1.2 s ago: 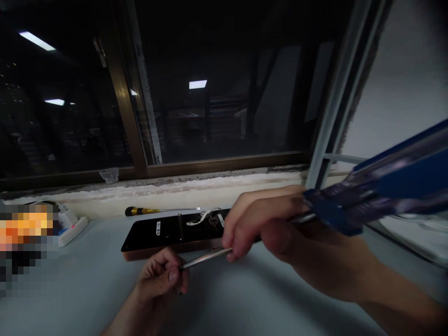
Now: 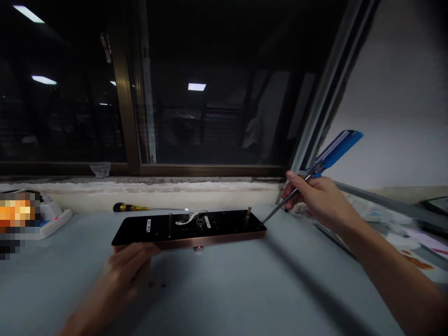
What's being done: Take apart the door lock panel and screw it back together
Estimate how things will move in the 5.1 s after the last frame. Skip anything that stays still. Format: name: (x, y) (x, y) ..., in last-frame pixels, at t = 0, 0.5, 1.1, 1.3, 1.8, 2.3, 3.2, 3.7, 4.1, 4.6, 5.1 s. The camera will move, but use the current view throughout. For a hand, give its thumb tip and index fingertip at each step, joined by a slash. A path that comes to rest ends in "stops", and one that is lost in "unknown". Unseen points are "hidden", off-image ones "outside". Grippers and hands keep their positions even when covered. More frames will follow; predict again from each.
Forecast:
blue-handled screwdriver: (311, 175) (280, 179) (279, 178) (279, 175) (278, 175) (282, 169) (289, 198) (292, 196) (292, 195) (303, 184) (316, 123)
small black screw: (163, 285) (163, 285) (163, 285) (163, 285) (163, 285) (163, 285) hidden hidden hidden hidden (218, 143)
left hand: (150, 262)/(162, 255) (127, 227)/(129, 220) (129, 221)/(128, 221) (129, 222)/(128, 222) (128, 222)/(128, 222) (126, 225)/(126, 224) (158, 283)/(164, 277) (165, 277)/(172, 276) (159, 274)/(165, 279) (167, 270)/(176, 273) (210, 148)/(206, 145)
right hand: (285, 179)/(286, 196) (265, 181)/(267, 201) (263, 185)/(263, 185) (269, 190)/(265, 192) (268, 189)/(267, 194) (264, 179)/(269, 182) (278, 189)/(267, 191) (280, 189)/(270, 191) (278, 190)/(270, 192) (299, 177)/(287, 180) (323, 105)/(299, 122)

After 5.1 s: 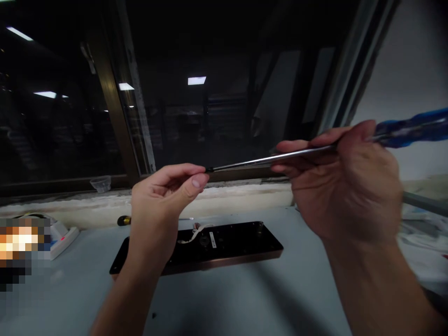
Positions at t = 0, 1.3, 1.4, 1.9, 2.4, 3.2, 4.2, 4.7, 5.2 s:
blue-handled screwdriver: (350, 144) (253, 171) (251, 175) (252, 177) (249, 180) (238, 178) (321, 146) (333, 153) (322, 157)
small black screw: (209, 170) (226, 222) (229, 223) (231, 224) hidden hidden hidden hidden hidden
left hand: (201, 174)/(197, 169) (222, 224)/(236, 220) (221, 227)/(235, 220) (220, 232)/(228, 226) (223, 229)/(231, 229) (224, 229)/(231, 229) (219, 234)/(236, 228) (193, 272)/(211, 263) (145, 316)/(160, 315)
right hand: (362, 115)/(322, 140) (233, 181)/(237, 192) (233, 183)/(238, 194) (235, 185)/(239, 196) (236, 191)/(234, 199) (229, 197)/(230, 197) (264, 161)/(268, 164) (284, 156)/(286, 157) unknown

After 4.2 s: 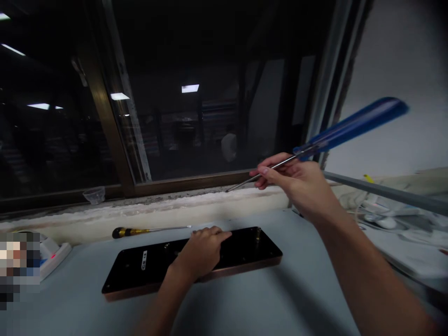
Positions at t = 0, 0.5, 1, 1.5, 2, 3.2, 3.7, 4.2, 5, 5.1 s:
blue-handled screwdriver: (308, 151) (319, 158) (309, 162) (298, 168) (303, 172) hidden (256, 174) (189, 203) (132, 216) (121, 217)
small black screw: hidden hidden hidden hidden hidden (187, 190) (198, 193) (115, 266) (87, 296) (85, 297)
left hand: (216, 243)/(234, 235) (190, 287)/(209, 276) outside (147, 335)/outside (167, 275)/(161, 280) (186, 185)/(187, 188) (196, 191)/(201, 199) (109, 255)/(113, 247) (111, 286)/(121, 271) (111, 286)/(120, 271)
right hand: (256, 167)/(260, 170) (274, 162)/(276, 163) unknown

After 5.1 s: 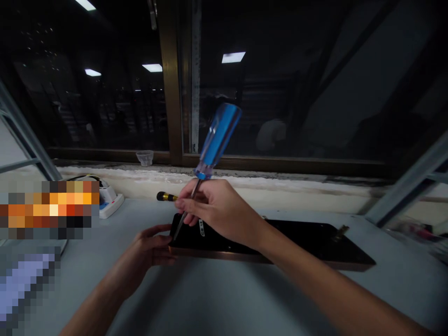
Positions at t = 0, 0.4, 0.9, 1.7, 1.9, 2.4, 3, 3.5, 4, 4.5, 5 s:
blue-handled screwdriver: (202, 175) (142, 169) (179, 168) (175, 169) (174, 169) (173, 163) (183, 160) (185, 163) (182, 168) (146, 175) (162, 169)
right hand: (175, 203)/(179, 208) (125, 200)/(161, 204) (169, 208)/(176, 204) (163, 206)/(170, 210) (149, 204)/(174, 210) (164, 197)/(162, 201) (169, 192)/(170, 196) (169, 195)/(169, 200) (167, 200)/(168, 205) (154, 214)/(159, 224) (164, 209)/(155, 207)

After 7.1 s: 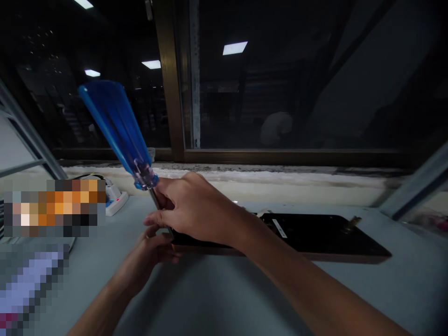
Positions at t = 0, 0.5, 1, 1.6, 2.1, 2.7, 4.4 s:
blue-handled screwdriver: (143, 173) (162, 165) (162, 165) (158, 165) (168, 166) (161, 168) hidden
left hand: (175, 236)/(175, 228) (174, 235)/(172, 230) (175, 234)/(173, 229) (175, 235)/(173, 231) (175, 235)/(173, 233) (176, 233)/(175, 228) (179, 228)/(177, 226)
right hand: (150, 216)/(168, 213) (165, 195)/(166, 199) (163, 206)/(165, 206) (157, 202)/(172, 205) (159, 189)/(169, 200) (165, 210)/(164, 215) unknown

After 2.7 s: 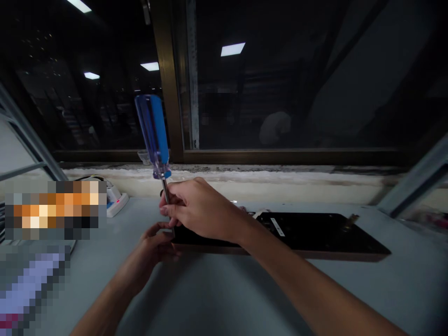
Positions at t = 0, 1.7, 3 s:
blue-handled screwdriver: (160, 169) hidden (304, 332)
left hand: (176, 233)/(175, 229) (179, 228)/(177, 226) (189, 230)/(184, 211)

